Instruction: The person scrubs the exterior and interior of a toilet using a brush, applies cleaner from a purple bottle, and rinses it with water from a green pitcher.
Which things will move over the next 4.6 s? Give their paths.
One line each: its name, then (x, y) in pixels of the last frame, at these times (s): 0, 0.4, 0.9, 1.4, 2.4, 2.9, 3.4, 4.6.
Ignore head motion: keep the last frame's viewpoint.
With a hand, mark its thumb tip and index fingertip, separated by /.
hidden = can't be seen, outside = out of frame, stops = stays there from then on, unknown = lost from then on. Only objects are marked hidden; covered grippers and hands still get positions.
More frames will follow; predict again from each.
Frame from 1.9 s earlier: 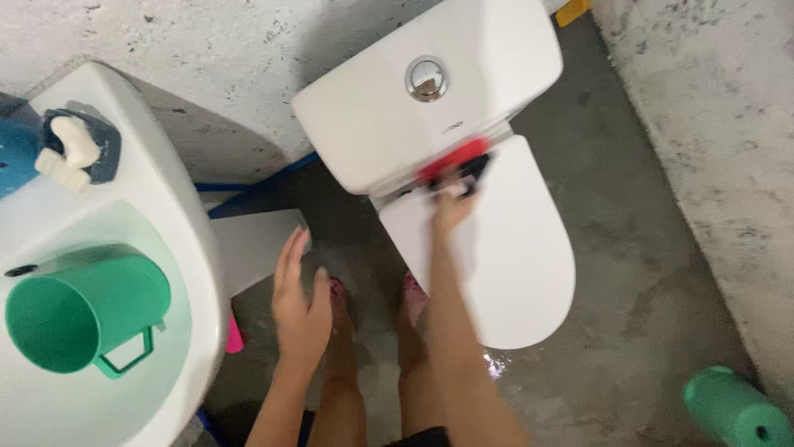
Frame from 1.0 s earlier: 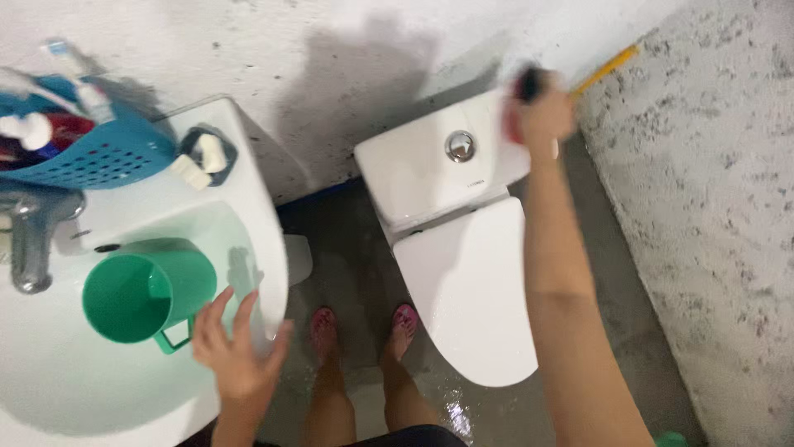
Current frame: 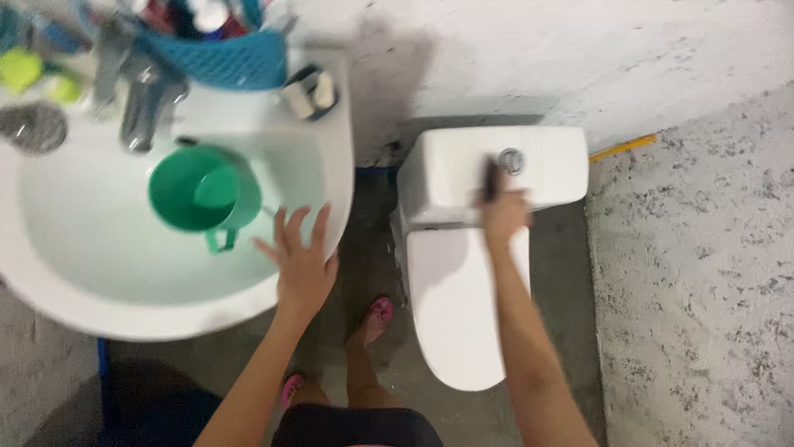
red and black scrub brush: (489, 181) (382, 296) (216, 361) outside outside outside outside hidden
left hand: (334, 256)/(326, 211) (315, 322)/(309, 301) outside outside outside outside unknown
right hand: (482, 190)/(507, 171) (375, 303)/(401, 290) (242, 335)/(239, 338) outside outside outside outside outside

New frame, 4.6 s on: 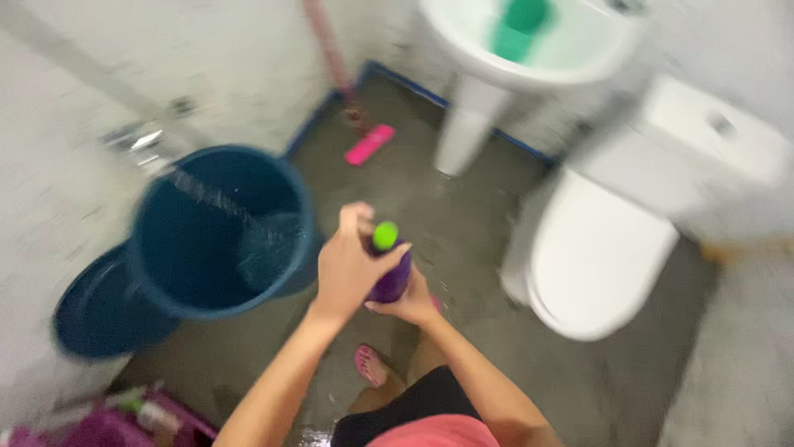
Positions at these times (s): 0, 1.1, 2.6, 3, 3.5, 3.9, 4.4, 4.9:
purple bottle with green cap: (388, 266) (659, 442) (620, 303) (606, 272) (594, 267) (642, 279) (645, 370) (584, 326)
white toilet lid: (598, 255) (570, 267) (705, 176) (746, 170) (738, 172) (727, 180) (713, 190) (713, 190)
white toilet seat: hidden hidden (681, 189) (723, 201) (722, 207) (704, 205) (684, 202) (684, 202)
left hand: (394, 243)/(362, 215) (522, 276)/(500, 286) (649, 122)/(640, 150) (671, 174)/(667, 161) (681, 178)/(696, 175) unknown
right hand: (373, 308)/(393, 257) (613, 433)/(640, 437) (619, 296)/(630, 312) (607, 273)/(627, 276) (601, 272)/(615, 262) (644, 283)/(665, 282) (640, 379)/(652, 376) (589, 335)/(599, 329)

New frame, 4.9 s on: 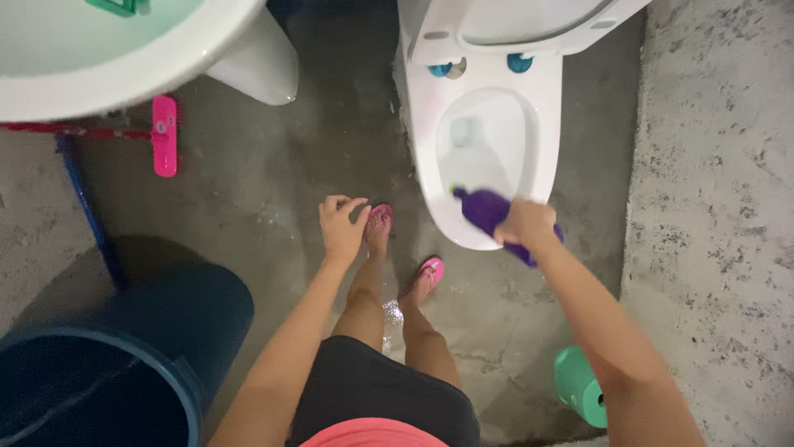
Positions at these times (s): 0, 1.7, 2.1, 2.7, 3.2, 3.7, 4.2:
purple bottle with green cap: (501, 222) (551, 182) (584, 230) (523, 261) (560, 323) (504, 241) (510, 117)
white toilet seat: (521, 31) (557, 25) (554, 20) (551, 81) (497, 148) (483, 149) (483, 149)
left hand: (369, 208)/(365, 200) outside outside (524, 119)/(535, 106) (457, 276)/(469, 238) (393, 253)/(398, 249) (368, 246)/(371, 244)
right hand: (505, 244)/(516, 222) (545, 208)/(581, 181) (575, 248)/(600, 229) (511, 277)/(521, 266) (548, 342)/(582, 334) (507, 262)/(524, 235) (505, 149)/(536, 111)

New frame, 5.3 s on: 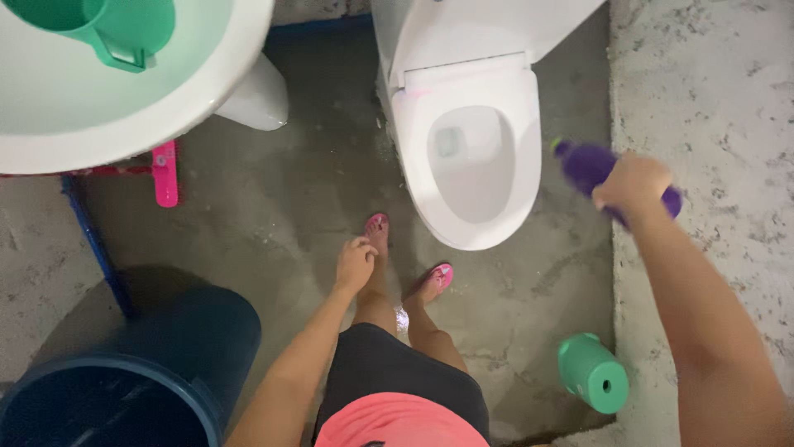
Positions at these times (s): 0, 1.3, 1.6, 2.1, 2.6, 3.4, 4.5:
purple bottle with green cap: (608, 179) (616, 111) (573, 145) (535, 205) (379, 340) outside outside
left hand: (369, 255)/(375, 255) (361, 187)/(366, 176) (358, 199)/(363, 189) (480, 228)/(454, 192) (414, 344)/(357, 290) outside outside
right hand: (603, 204)/(624, 181) (599, 130)/(649, 109) (561, 166)/(603, 148) (500, 221)/(533, 193) (448, 298)/(458, 244) outside outside

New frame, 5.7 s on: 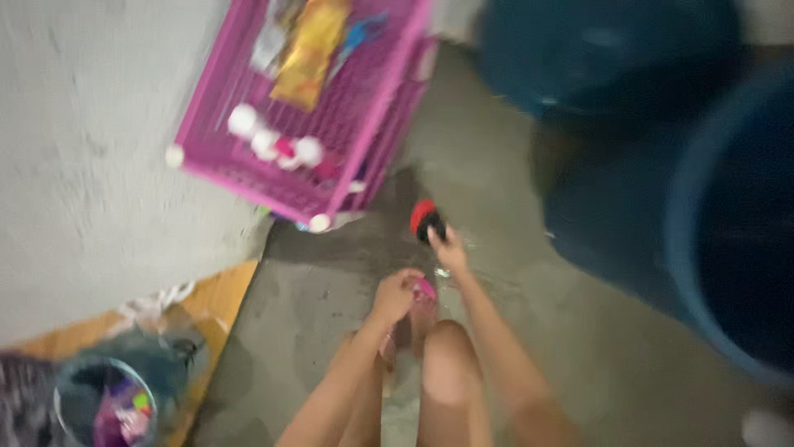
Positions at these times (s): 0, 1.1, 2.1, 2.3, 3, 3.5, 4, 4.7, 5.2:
red and black scrub brush: (428, 222) outside outside outside outside outside outside outside outside
left hand: (419, 289)/(423, 277) outside outside outside outside outside outside outside outside
right hand: (429, 229)/(431, 229) outside outside outside outside outside outside outside outside

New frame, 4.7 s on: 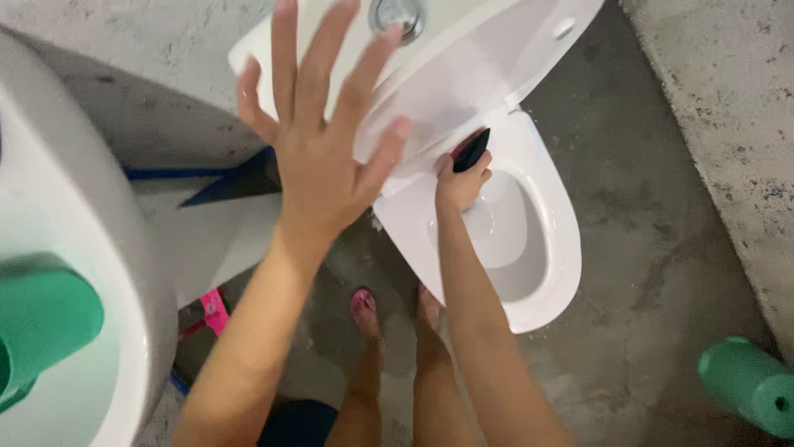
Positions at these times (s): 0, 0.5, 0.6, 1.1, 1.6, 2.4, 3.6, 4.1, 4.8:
red and black scrub brush: (469, 150) (554, 148) (547, 145) (457, 158) (445, 148) (455, 160) (526, 156) (570, 199) (524, 164)
white toilet lid: (471, 75) (453, 80) (460, 76) (463, 64) (447, 49) (456, 86) (455, 94) (463, 83) (442, 118)
left hand: (396, 121)/(380, 53) (342, 58)/(370, 9) (345, 62)/(373, 16) (345, 55)/(375, 18) (339, 56)/(376, 12) (341, 73)/(375, 34) (346, 71)/(372, 26) (364, 62)/(379, 14) (344, 68)/(361, 26)
right hand: (453, 163)/(489, 156) (526, 128)/(559, 125) (515, 127)/(548, 126) (444, 153)/(470, 157) (441, 145)/(467, 146) (437, 158)/(456, 164) (523, 163)/(530, 164) (553, 195)/(573, 197) (518, 167)/(552, 169)

